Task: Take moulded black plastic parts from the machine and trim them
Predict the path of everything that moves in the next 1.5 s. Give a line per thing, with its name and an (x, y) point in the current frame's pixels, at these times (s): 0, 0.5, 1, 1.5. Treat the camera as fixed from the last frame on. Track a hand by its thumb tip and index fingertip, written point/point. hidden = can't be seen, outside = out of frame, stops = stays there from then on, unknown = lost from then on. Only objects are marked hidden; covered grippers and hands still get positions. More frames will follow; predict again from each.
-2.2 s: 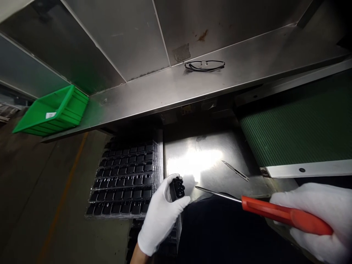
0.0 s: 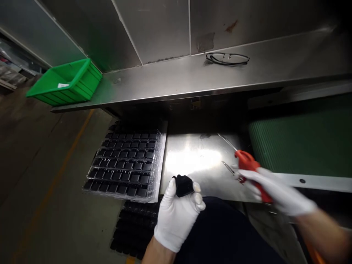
small black moulded plastic part: (184, 186) (181, 263) outside (152, 246)
red air blow gun: hidden (207, 153) (196, 156) (178, 170)
left hand: (174, 178)/(188, 183) (167, 252)/(186, 247) outside (156, 247)/(152, 248)

